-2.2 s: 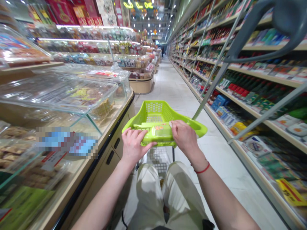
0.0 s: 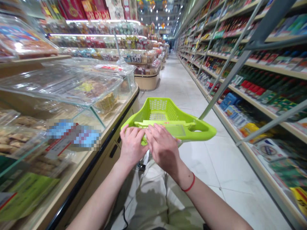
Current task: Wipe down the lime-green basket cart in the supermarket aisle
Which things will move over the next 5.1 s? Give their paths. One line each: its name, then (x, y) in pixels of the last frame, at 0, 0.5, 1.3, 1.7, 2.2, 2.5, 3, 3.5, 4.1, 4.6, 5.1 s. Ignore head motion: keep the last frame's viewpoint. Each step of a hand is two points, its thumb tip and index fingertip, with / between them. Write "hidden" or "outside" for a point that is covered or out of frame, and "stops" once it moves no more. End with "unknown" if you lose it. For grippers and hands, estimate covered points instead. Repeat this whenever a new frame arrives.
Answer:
small whitish wiping cloth: (177, 142) (175, 135) (172, 134) (156, 134) (162, 132) (156, 133) (163, 129) (175, 125) (158, 132) (175, 134) (204, 131)
left hand: (148, 137)/(147, 134) (154, 140)/(149, 131) (146, 139)/(148, 131) (147, 138)/(148, 131) (149, 139)/(149, 131) (149, 138)/(148, 131) (151, 139)/(149, 131) (153, 140)/(148, 131) (155, 141)/(148, 132) stops
right hand: (149, 142)/(144, 131) (178, 142)/(172, 131) (177, 142)/(167, 132) (156, 142)/(150, 134) (161, 141)/(155, 132) (153, 137)/(150, 129) (163, 129)/(161, 123) (177, 122)/(173, 121) (161, 141)/(156, 131) (175, 140)/(171, 130) (205, 136)/(201, 127)

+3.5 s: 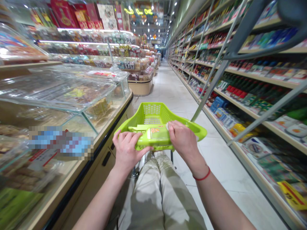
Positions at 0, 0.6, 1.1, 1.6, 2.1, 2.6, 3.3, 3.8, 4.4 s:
small whitish wiping cloth: (169, 128) (152, 135) (168, 136) (195, 132) (184, 137) (193, 143) (205, 151) (199, 151) (170, 135)
left hand: (148, 143)/(142, 135) (150, 145)/(142, 136) (149, 144)/(142, 136) (151, 146)/(141, 135) (150, 147)/(140, 136) (151, 146)/(141, 136) (148, 147)/(139, 136) (147, 147)/(137, 137) (128, 144)/(131, 135)
right hand: (170, 125)/(166, 124) (155, 144)/(151, 134) (169, 143)/(165, 132) (196, 137)/(193, 129) (184, 142)/(181, 132) unknown

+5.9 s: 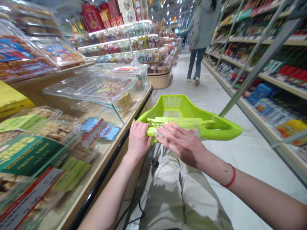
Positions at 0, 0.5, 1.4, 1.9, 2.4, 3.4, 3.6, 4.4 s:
small whitish wiping cloth: (192, 133) (196, 131) (217, 133) (206, 132) (211, 131) (215, 131) (195, 128) (196, 128)
left hand: (149, 134)/(152, 128) (149, 133)/(151, 128) (152, 134)/(154, 126) (155, 133)/(153, 128) (157, 134)/(155, 127) (159, 135)/(155, 127) (160, 135)/(155, 128) (164, 135)/(153, 130)
right hand: (168, 144)/(156, 137) (168, 142)/(158, 135) (191, 144)/(177, 139) (179, 143)/(167, 138) (183, 141)/(170, 138) (190, 139)/(176, 136) (164, 139)/(158, 131) (164, 122)/(161, 123)

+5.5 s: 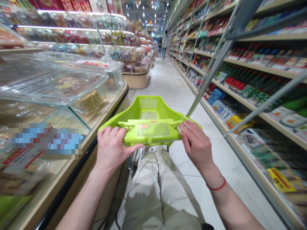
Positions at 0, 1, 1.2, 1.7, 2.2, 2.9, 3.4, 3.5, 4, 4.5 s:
small whitish wiping cloth: (181, 129) (205, 144) (200, 146) (170, 133) (196, 146) (166, 136) (185, 136) (173, 133) (180, 132) (192, 146)
right hand: (182, 134)/(178, 127) (194, 119)/(188, 123) (194, 121)/(189, 122) (170, 143)/(167, 130) (199, 127)/(192, 123) (166, 143)/(163, 132) (187, 139)/(183, 126) (175, 141)/(171, 129) (181, 142)/(177, 132) (167, 141)/(164, 129)

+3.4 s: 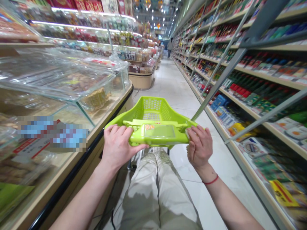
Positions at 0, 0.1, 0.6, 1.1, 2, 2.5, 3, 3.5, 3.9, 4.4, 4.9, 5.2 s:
small whitish wiping cloth: (189, 139) (177, 135) (183, 135) (196, 150) (181, 135) (170, 133) (195, 142) (189, 142) (171, 127) (153, 123) (189, 131) (169, 132)
left hand: (146, 145)/(133, 134) (147, 145)/(133, 135) (147, 145)/(134, 134) (148, 145)/(134, 135) (147, 144)/(135, 135) (147, 145)/(134, 134) (149, 146)/(134, 135) (147, 142)/(136, 135) (146, 144)/(136, 133) (143, 142)/(135, 135) (146, 143)/(137, 135) (141, 140)/(136, 136)
right hand: (191, 142)/(187, 130) (178, 144)/(175, 131) (184, 145)/(181, 134) (170, 143)/(168, 131) (181, 139)/(179, 130) (167, 144)/(165, 132) (164, 126)/(164, 123) (157, 131)/(155, 125) (171, 124)/(169, 124) (150, 120)/(154, 125) (163, 118)/(165, 124) (141, 119)/(144, 125)

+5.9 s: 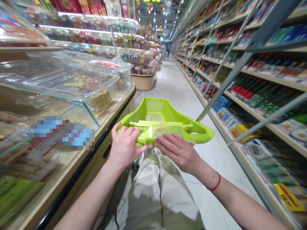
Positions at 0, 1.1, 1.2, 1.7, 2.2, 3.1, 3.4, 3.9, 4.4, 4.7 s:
small whitish wiping cloth: (159, 138) (181, 135) (181, 133) (193, 138) (175, 129) (189, 134) (207, 155) (200, 152) (211, 149) (197, 152)
left hand: (146, 142)/(141, 135) (152, 145)/(140, 134) (152, 145)/(141, 134) (149, 142)/(141, 134) (150, 143)/(141, 134) (149, 143)/(140, 135) (148, 143)/(141, 135) (150, 145)/(141, 134) stops
right hand: (167, 152)/(156, 145) (185, 147)/(180, 137) (183, 142)/(178, 131) (164, 126)/(160, 125) (176, 133)/(171, 126) (187, 143)/(185, 133) (207, 136)/(200, 129) (207, 136)/(202, 127) (209, 126)/(201, 129) (206, 141)/(203, 129)

